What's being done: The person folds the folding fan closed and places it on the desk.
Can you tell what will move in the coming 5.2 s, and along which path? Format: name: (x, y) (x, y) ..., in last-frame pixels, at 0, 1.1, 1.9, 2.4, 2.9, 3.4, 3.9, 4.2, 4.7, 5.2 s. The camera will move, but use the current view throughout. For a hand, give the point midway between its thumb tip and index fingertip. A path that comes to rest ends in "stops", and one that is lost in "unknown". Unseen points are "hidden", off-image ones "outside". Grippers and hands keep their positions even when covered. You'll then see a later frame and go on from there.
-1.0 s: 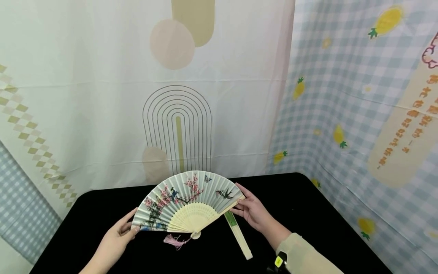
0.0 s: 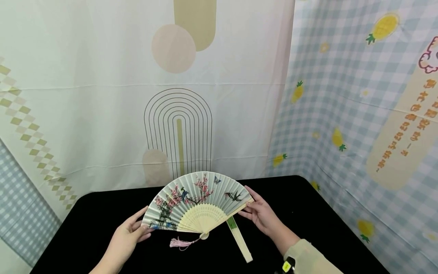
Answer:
left hand: (149, 215) (152, 206) (154, 206) (156, 203) (159, 202) (160, 203) (158, 201) stops

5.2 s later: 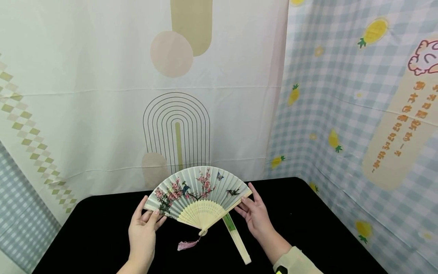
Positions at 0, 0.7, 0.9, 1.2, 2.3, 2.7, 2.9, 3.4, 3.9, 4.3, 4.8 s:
floral folding fan with pink tassel: (200, 199) (201, 202) (200, 205) (201, 207) (200, 212) (200, 214) (200, 216) (200, 216) (201, 218) stops
left hand: (153, 201) (155, 200) (157, 201) (158, 201) (161, 202) (163, 203) (163, 203) (166, 202) (167, 203) stops
right hand: (247, 189) (244, 190) (243, 190) (242, 191) (238, 192) (236, 193) (235, 194) (235, 194) (234, 195) stops

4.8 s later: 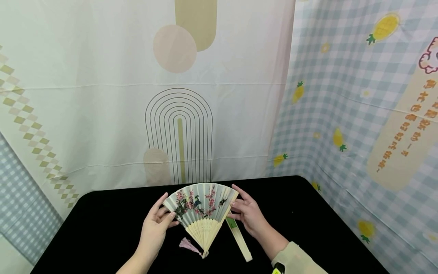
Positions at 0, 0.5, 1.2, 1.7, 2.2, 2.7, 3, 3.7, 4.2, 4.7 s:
left hand: (172, 202) (174, 203) (173, 204) (173, 203) (174, 203) (175, 203) (176, 203) (180, 203) (183, 204) (185, 204)
right hand: (233, 193) (231, 194) (227, 194) (226, 193) (224, 193) (223, 193) (222, 192) (221, 194) stops

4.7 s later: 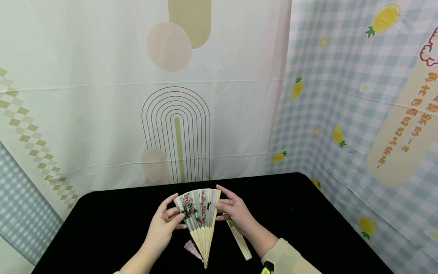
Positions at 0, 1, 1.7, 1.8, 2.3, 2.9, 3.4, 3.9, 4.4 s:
right hand: (218, 194) (214, 200) (214, 201) (213, 202) (213, 204) (211, 205) (209, 206) (208, 207) (206, 209)

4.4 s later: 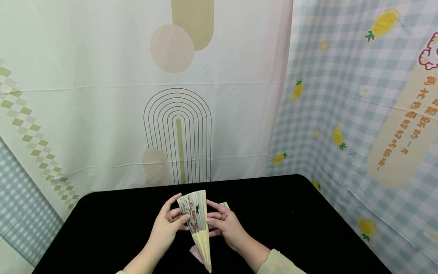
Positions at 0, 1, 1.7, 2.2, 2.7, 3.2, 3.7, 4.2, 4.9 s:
floral folding fan with pink tassel: (200, 230) (200, 232) (199, 233) (198, 232) (195, 228) (192, 225) stops
left hand: (187, 204) (189, 205) (189, 204) (187, 203) (181, 201) (178, 199) stops
right hand: (207, 210) (205, 212) (204, 213) (203, 215) (200, 222) (200, 228) stops

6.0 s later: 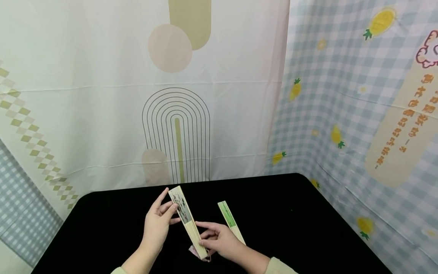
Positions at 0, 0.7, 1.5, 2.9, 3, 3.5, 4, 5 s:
floral folding fan with pink tassel: (189, 222) (189, 223) (189, 225) (190, 231) (190, 232) (191, 234) (191, 236) (192, 238)
left hand: (174, 196) (175, 196) (175, 197) (179, 208) (179, 209) (180, 213) (181, 217) (182, 219)
right hand: (198, 232) (199, 234) (198, 236) (199, 240) (199, 241) (199, 243) (199, 244) (199, 246)

